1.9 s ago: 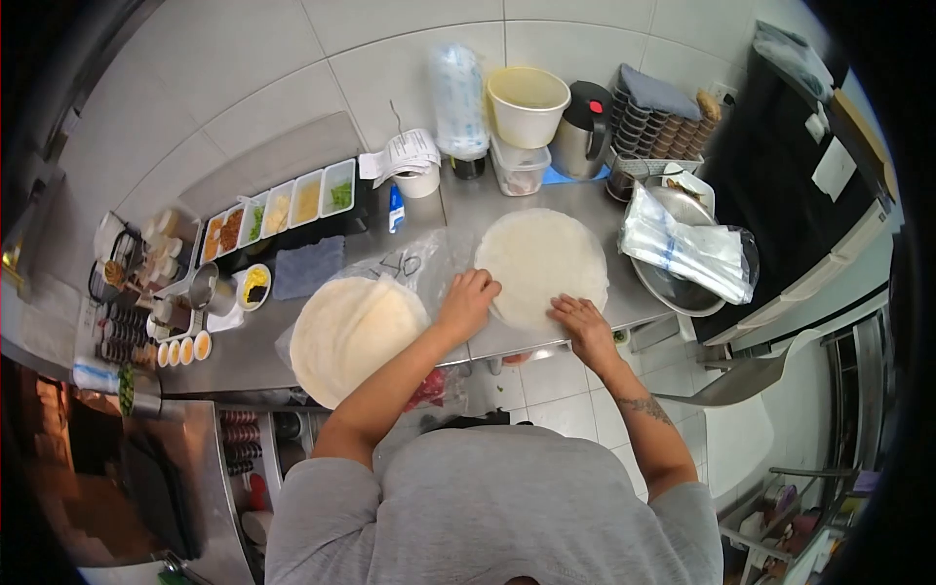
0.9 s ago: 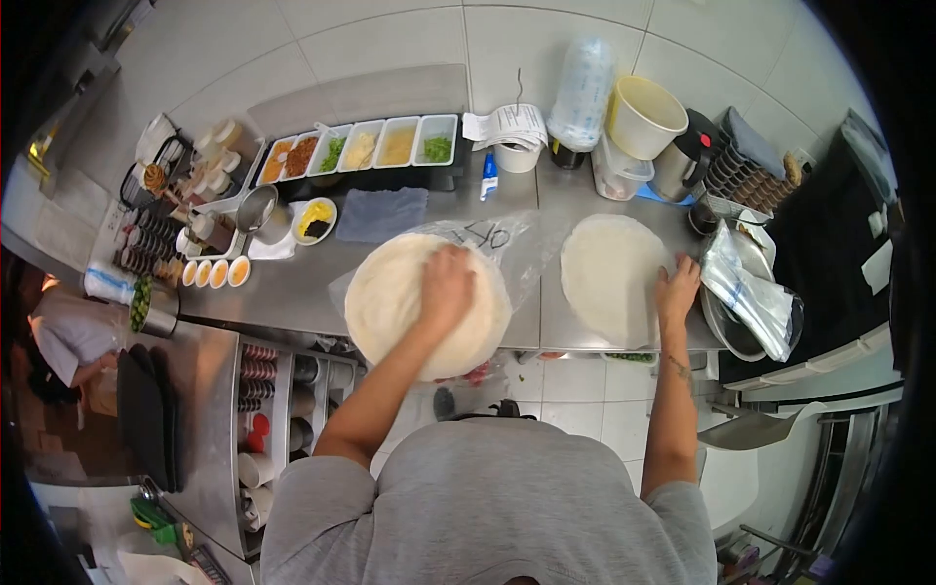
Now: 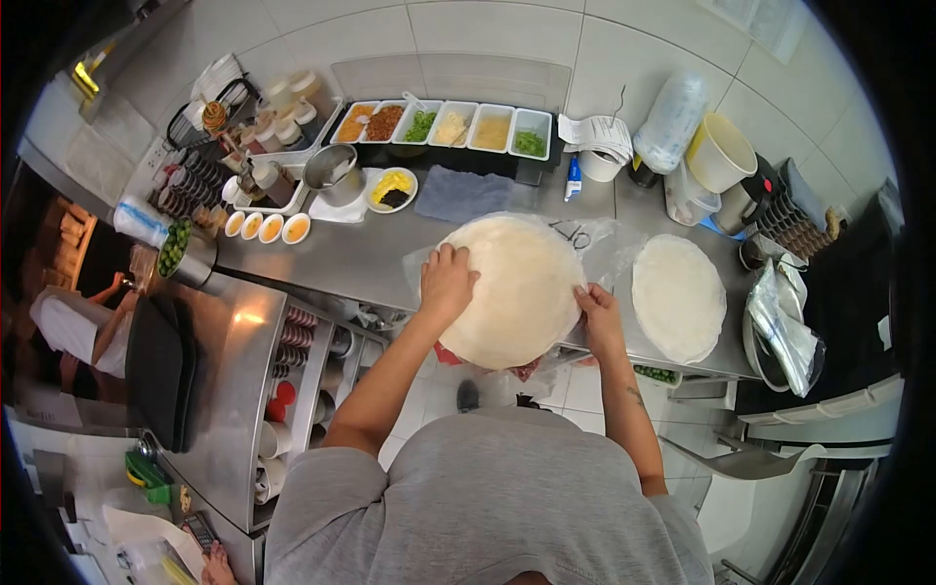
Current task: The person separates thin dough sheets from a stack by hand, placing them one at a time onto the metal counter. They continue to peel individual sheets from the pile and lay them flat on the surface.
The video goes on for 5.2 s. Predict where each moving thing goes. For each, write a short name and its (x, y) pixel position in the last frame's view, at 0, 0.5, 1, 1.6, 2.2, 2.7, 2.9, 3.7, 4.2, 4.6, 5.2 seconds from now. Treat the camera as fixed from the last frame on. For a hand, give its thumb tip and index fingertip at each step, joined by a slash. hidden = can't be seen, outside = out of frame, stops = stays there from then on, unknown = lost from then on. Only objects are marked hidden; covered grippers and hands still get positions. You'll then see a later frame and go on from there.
thin round dough sheet: (506, 290) (500, 290) (492, 290) (487, 289) (497, 293) (486, 286) stops
left hand: (470, 273)/(465, 257) (497, 303)/(490, 295) (545, 323)/(542, 320) (548, 301)/(540, 300) (501, 238)/(495, 237) (523, 319)/(522, 312) (537, 304)/(535, 297) (538, 299)/(533, 298) (534, 306)/(529, 305) (534, 304)/(535, 300) (548, 317)/(547, 312)
right hand: (575, 289)/(571, 289) (565, 312)/(564, 294) (558, 331)/(561, 294) (563, 306)/(557, 283) (560, 287)/(532, 287) (534, 330)/(539, 296) (542, 314)/(547, 278) (559, 307)/(565, 260) (560, 303)/(568, 257) (542, 324)/(557, 277) (550, 328)/(564, 280)

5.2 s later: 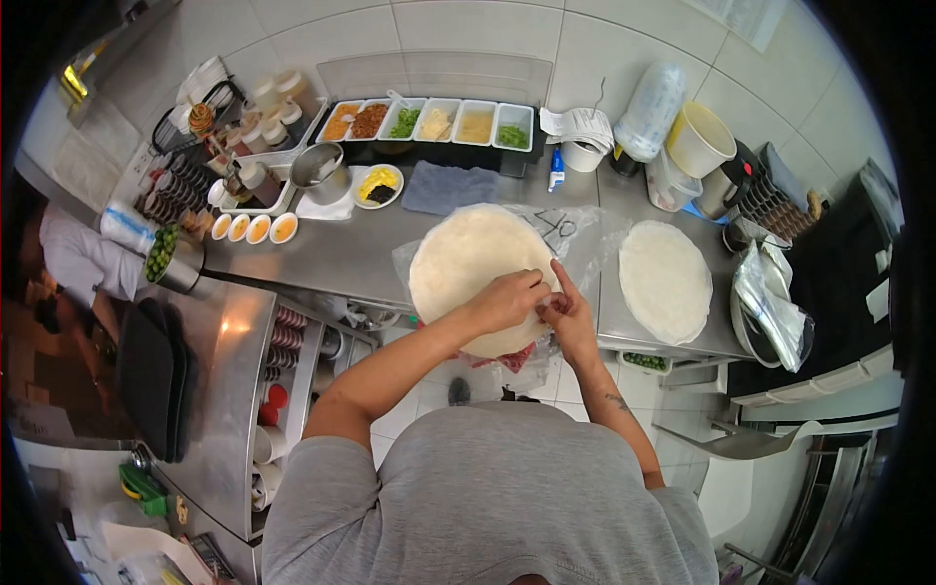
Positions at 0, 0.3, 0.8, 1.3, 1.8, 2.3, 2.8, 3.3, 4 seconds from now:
left hand: (538, 302)/(537, 298) (533, 288)/(531, 283) (530, 291)/(520, 286) (505, 298)/(505, 285) (529, 296)/(537, 288) (558, 293)/(559, 288) (557, 289)/(559, 283) (551, 280)/(555, 274) (558, 279)/(556, 271)
right hand: (541, 313)/(553, 266) (541, 319)/(552, 271) (532, 312)/(546, 271) (540, 314)/(553, 276) (563, 308)/(570, 261) (570, 308)/(575, 264) (557, 302)/(578, 270) (559, 301)/(557, 286) (559, 287)/(562, 279)

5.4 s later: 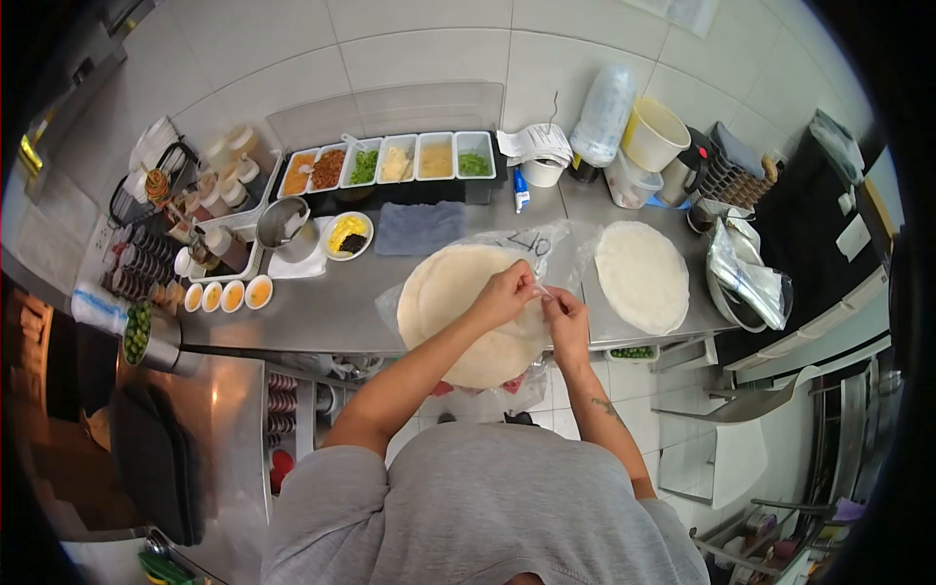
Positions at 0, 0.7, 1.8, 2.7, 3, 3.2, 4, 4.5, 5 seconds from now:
thin round dough sheet: (472, 303) (500, 312) (505, 317) (506, 325) (505, 329) (507, 329) (505, 321) (488, 319) (401, 299)
left hand: (534, 289)/(526, 282) (504, 284)/(502, 287) (496, 291)/(493, 295) (507, 288)/(501, 287) (502, 287)/(496, 286) (510, 284)/(504, 280) (491, 282)/(486, 280) (475, 279)/(471, 277) (456, 240)/(455, 236)
right hand: (546, 298)/(542, 292) (545, 278)/(541, 280) (535, 279)/(537, 279) (517, 287)/(515, 278) (521, 289)/(517, 280) (521, 287)/(519, 273) (520, 282)/(518, 274) (509, 278)/(504, 272) (477, 299)/(477, 278)

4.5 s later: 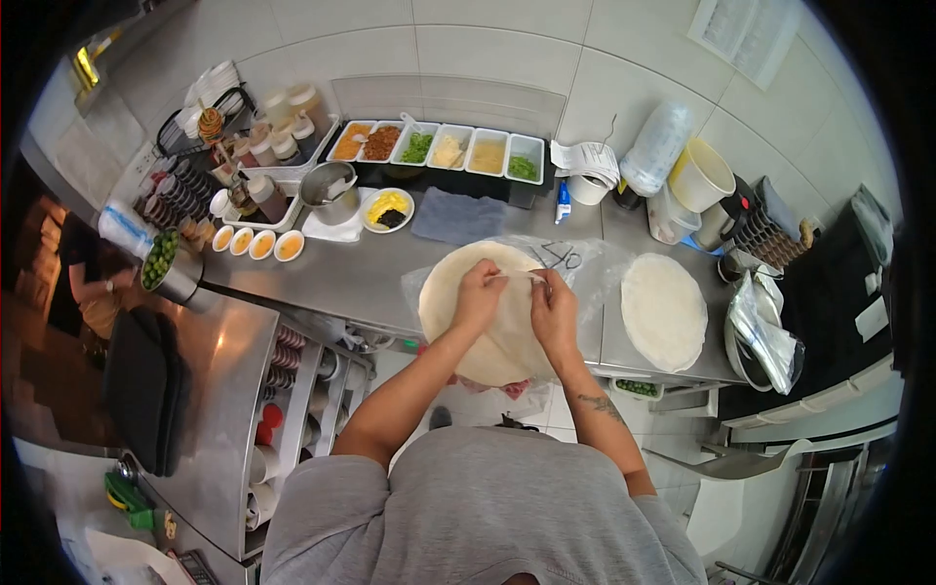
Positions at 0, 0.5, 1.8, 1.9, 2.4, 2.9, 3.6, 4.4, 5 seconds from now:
thin round dough sheet: (507, 317) (430, 276) (495, 317) (495, 317) (489, 323) (493, 319) (491, 318) (485, 312) (454, 286)
left hand: (503, 277)/(500, 274) (495, 232)/(494, 229) (488, 268)/(484, 265) (491, 276)/(486, 272) (508, 269)/(499, 265) (495, 275)/(488, 266) (478, 275)/(471, 266) (459, 261)/(450, 260) (416, 224)/(413, 227)
right hand: (536, 281)/(532, 275) (503, 292)/(507, 273) (547, 295)/(550, 296) (540, 293)/(541, 291) (518, 269)/(521, 266) (514, 270)/(516, 262) (522, 268)/(517, 261) (508, 256)/(514, 253) (465, 242)/(464, 240)

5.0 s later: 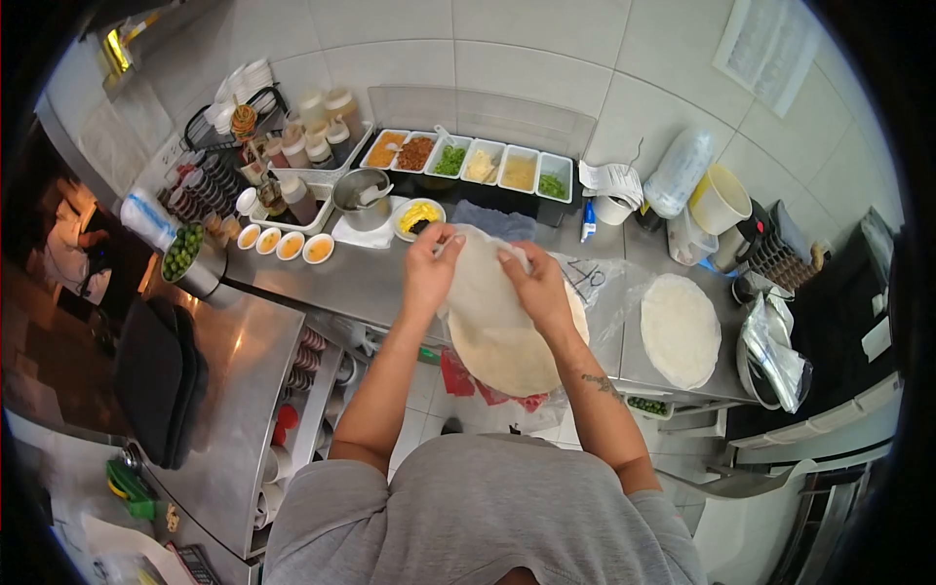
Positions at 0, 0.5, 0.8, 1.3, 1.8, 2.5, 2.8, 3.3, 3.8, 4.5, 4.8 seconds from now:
thin round dough sheet: (490, 297) (515, 335) (521, 331) (515, 333) (521, 327) (468, 299) (425, 291) (345, 283) (628, 331) (709, 320) (705, 332)
left hand: (457, 235)/(454, 238) (538, 295)/(531, 297) (505, 280)/(501, 280) (516, 284)/(505, 282) (503, 274)/(495, 276) (413, 266)/(408, 269) (379, 258)/(373, 260) (367, 227)/(356, 223) (609, 283)/(598, 272) (674, 292)/(686, 289) (663, 332)/(674, 331)
right hand: (504, 256)/(501, 253) (554, 303)/(563, 300) (547, 300)/(555, 301) (554, 289)/(556, 290) (578, 288)/(582, 278) (528, 312)/(534, 285) (527, 313)/(534, 286) (518, 317)/(533, 281) (622, 324)/(613, 315) (729, 334)/(733, 328) (708, 365)/(710, 356)

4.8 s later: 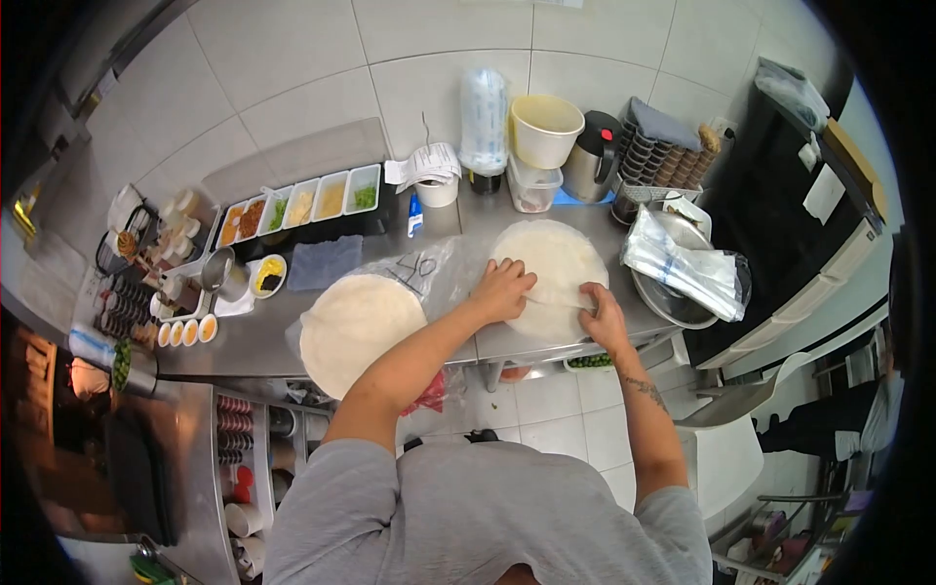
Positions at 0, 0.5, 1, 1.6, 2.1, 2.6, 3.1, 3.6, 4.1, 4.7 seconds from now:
thin round dough sheet: (550, 279) (547, 284) (543, 282) (540, 282) (539, 284) (530, 286) (520, 286) (520, 286) (520, 286) hidden
thin round dough sheet: (361, 332) (361, 332) (361, 332) (361, 332) (361, 332) (361, 332) (363, 339) (356, 339) (461, 323) (547, 277)
left hand: (516, 294)/(527, 288) (521, 313)/(526, 310) (529, 318)/(531, 314) (519, 330)/(531, 326) (514, 353)/(530, 329) (507, 359)/(524, 328) (347, 358)/(338, 343) (346, 358)/(349, 354) (432, 264)/(431, 259) (516, 308)/(530, 303)
right hand: (590, 309)/(588, 299) (592, 319)/(584, 309) (577, 324)/(578, 314) (593, 309)/(600, 307) (601, 286)/(606, 289) (583, 281)/(595, 257) (417, 343)/(407, 322) (393, 335)/(395, 327) (509, 274)/(498, 266) (587, 316)/(572, 301)

